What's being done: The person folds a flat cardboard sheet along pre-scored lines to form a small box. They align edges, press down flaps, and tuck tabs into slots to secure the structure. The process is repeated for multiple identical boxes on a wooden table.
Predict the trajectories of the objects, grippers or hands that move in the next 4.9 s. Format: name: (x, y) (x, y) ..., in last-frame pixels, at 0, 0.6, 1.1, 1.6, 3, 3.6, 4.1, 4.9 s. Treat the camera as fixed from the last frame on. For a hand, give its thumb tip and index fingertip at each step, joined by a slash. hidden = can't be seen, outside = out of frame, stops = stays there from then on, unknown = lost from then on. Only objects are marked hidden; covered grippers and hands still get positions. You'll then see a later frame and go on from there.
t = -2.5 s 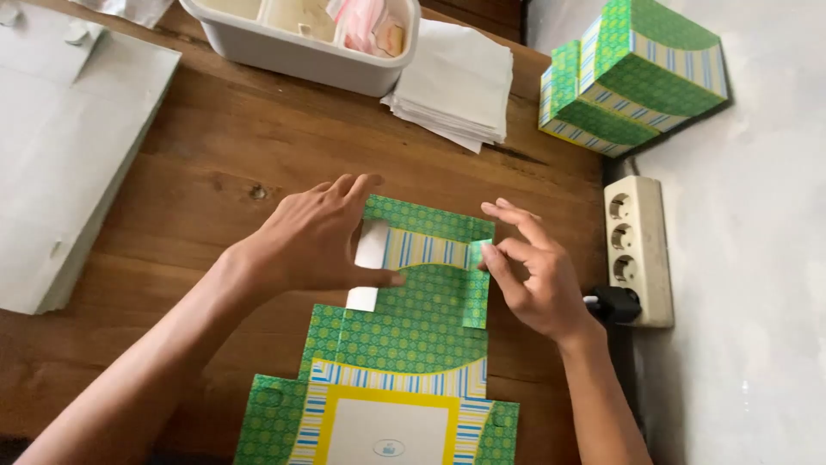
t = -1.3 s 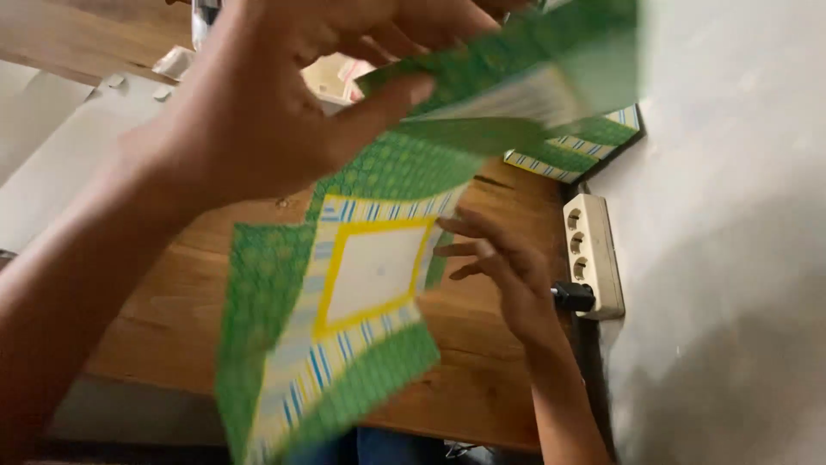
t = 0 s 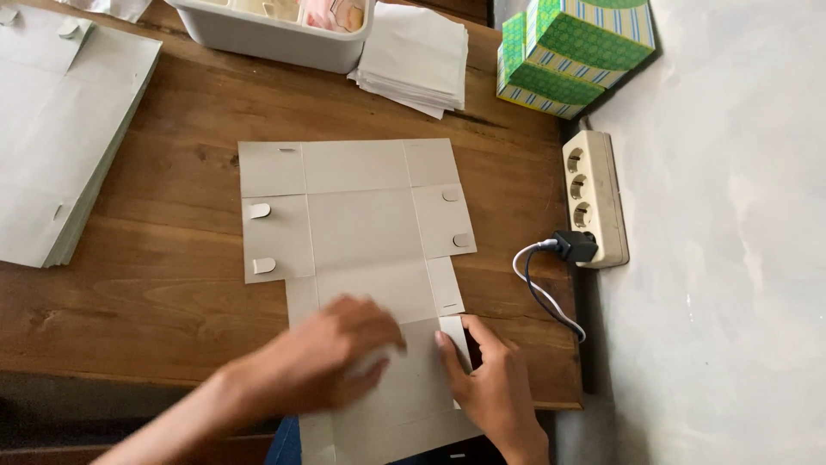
green patterned cardboard box blank: (372, 292) (372, 289) (378, 266) (376, 204) stops
left hand: (382, 359)/(402, 354) (365, 214)/(341, 142) (377, 122)/(392, 97) (429, 208)/(435, 159) (403, 237)/(406, 192) (402, 236)/(407, 194) (403, 237)/(411, 210) (401, 236)/(414, 206)
right hand: (440, 337)/(451, 345) (456, 342)/(458, 349) (454, 327)/(457, 337) (437, 256)/(450, 277) (420, 188)/(415, 152) (415, 224)/(418, 160) (410, 231)/(417, 161) (419, 196)/(414, 160)

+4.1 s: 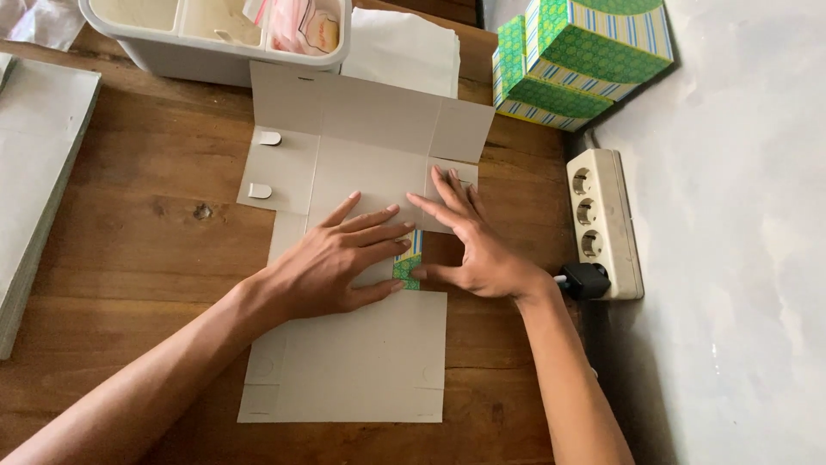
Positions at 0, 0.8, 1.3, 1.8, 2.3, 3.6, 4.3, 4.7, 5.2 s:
left hand: (398, 290)/(406, 256) (396, 288)/(409, 252) (396, 288)/(408, 251) (396, 289)/(408, 252) (396, 288)/(409, 250) (345, 235)/(356, 210) (297, 267)/(266, 238) (291, 261)/(279, 232) (300, 243)/(297, 248)
right hand: (405, 283)/(409, 198) (414, 240)/(406, 198) (408, 292)/(406, 202) (412, 251)/(405, 201) (412, 246)/(405, 201) (420, 236)/(406, 207) (409, 297)/(405, 207) (410, 269)/(403, 209) (405, 245)/(376, 222)

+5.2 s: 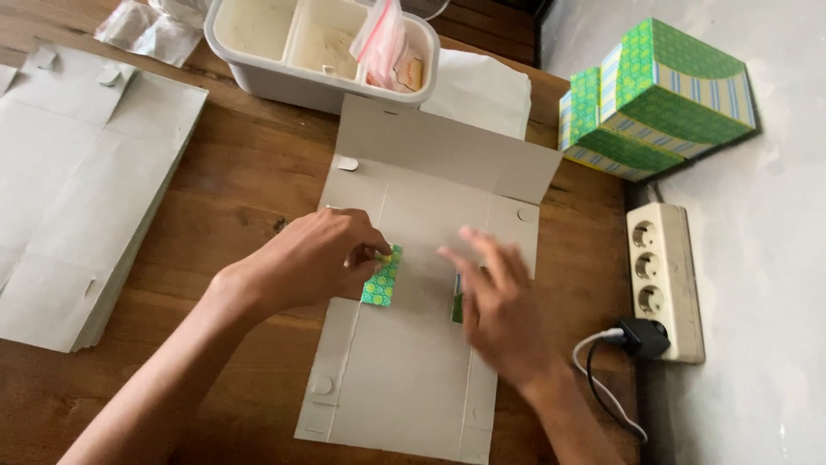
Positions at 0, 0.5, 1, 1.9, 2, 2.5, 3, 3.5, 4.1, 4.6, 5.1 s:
left hand: (368, 264)/(363, 268) (376, 242)/(376, 218) (370, 273)/(382, 220) (367, 297)/(386, 219) (374, 294)/(388, 222) (368, 251)/(383, 228) (370, 253)/(386, 225) (368, 291)/(391, 229) (379, 252)/(383, 228) (377, 281)/(391, 224) (372, 302)/(396, 219)
right hand: (467, 277)/(439, 251) (400, 322)/(386, 272) (401, 322)/(389, 270) (401, 325)/(388, 273) (402, 325)/(387, 275) (401, 324)/(389, 274) (406, 327)/(392, 275) stops

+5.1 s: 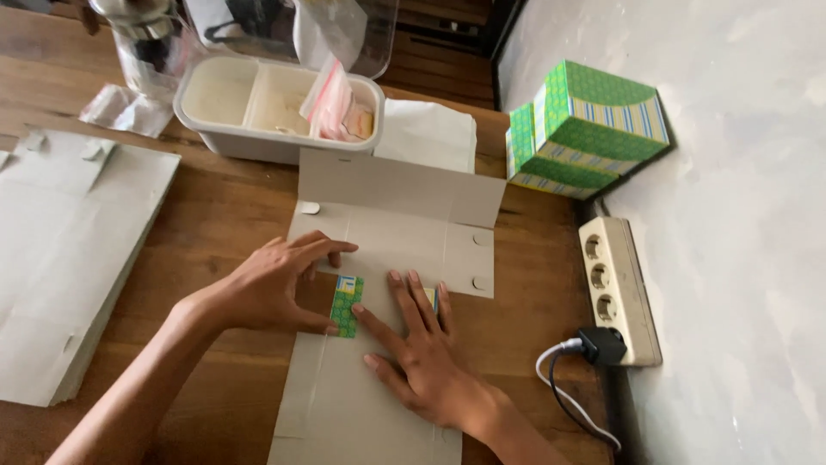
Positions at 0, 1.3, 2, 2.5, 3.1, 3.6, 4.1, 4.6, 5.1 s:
green patterned cardboard box blank: (383, 310) (382, 309) (382, 309) (382, 309) (382, 309) (382, 309) (381, 309) (388, 308) (401, 292)
left hand: (338, 334)/(357, 254) (339, 324)/(356, 254) (338, 332)/(355, 257) (337, 294)/(351, 255) (340, 277)/(350, 251) (333, 329)/(354, 255) (337, 315)/(354, 257) (315, 292)/(352, 276) (320, 293)/(323, 270)
right hand: (368, 357)/(353, 307) (368, 356)/(353, 307) (368, 356)/(353, 307) (367, 356)/(354, 307) (367, 356)/(354, 307) (369, 355)/(354, 306) (367, 356)/(354, 307) (459, 326)/(427, 319) (519, 316)/(516, 309)

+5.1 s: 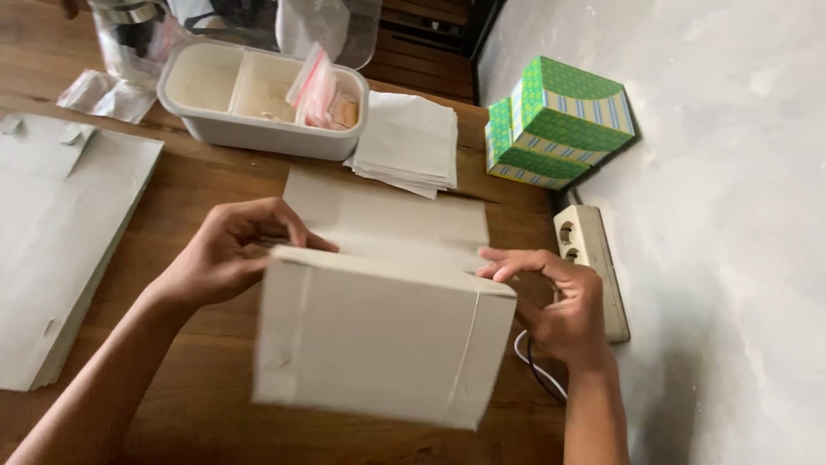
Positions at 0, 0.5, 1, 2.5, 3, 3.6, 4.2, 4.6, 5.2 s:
green patterned cardboard box blank: (385, 271) (368, 309) (356, 336) (349, 334) (344, 335) (347, 335) (344, 336) (345, 328) (345, 327)
left hand: (306, 271)/(308, 252) (295, 265)/(280, 284) (368, 329)/(375, 267) (389, 356)/(381, 328) (388, 361)/(378, 333) stops
right hand: (497, 294)/(494, 286) (453, 291)/(463, 292) (422, 327)/(439, 336) (399, 328)/(404, 272) (398, 359)/(401, 273) (402, 299)/(403, 276) (396, 351)/(396, 270) stops

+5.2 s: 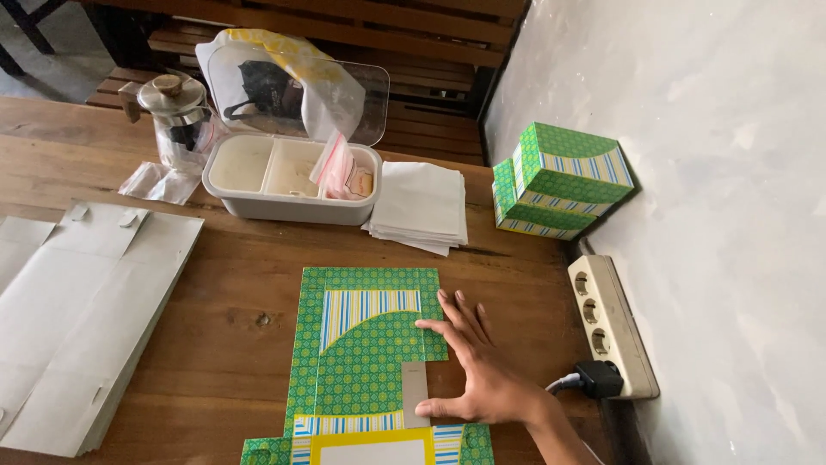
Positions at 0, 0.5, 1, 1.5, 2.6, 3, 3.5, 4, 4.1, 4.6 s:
left hand: outside/(412, 429) (418, 427)/(419, 366) (411, 428)/(416, 368) (340, 414)/(338, 308) (321, 366)/(299, 330) (316, 410)/(289, 365) (351, 358)/(306, 312) (353, 292)/(324, 248) (356, 285)/(323, 241) (360, 288)/(334, 258)
right hand: (417, 413)/(415, 326) (421, 365)/(417, 328) (418, 418)/(413, 325) (418, 392)/(414, 327) (415, 387)/(375, 361) (413, 379)/(377, 359) stops

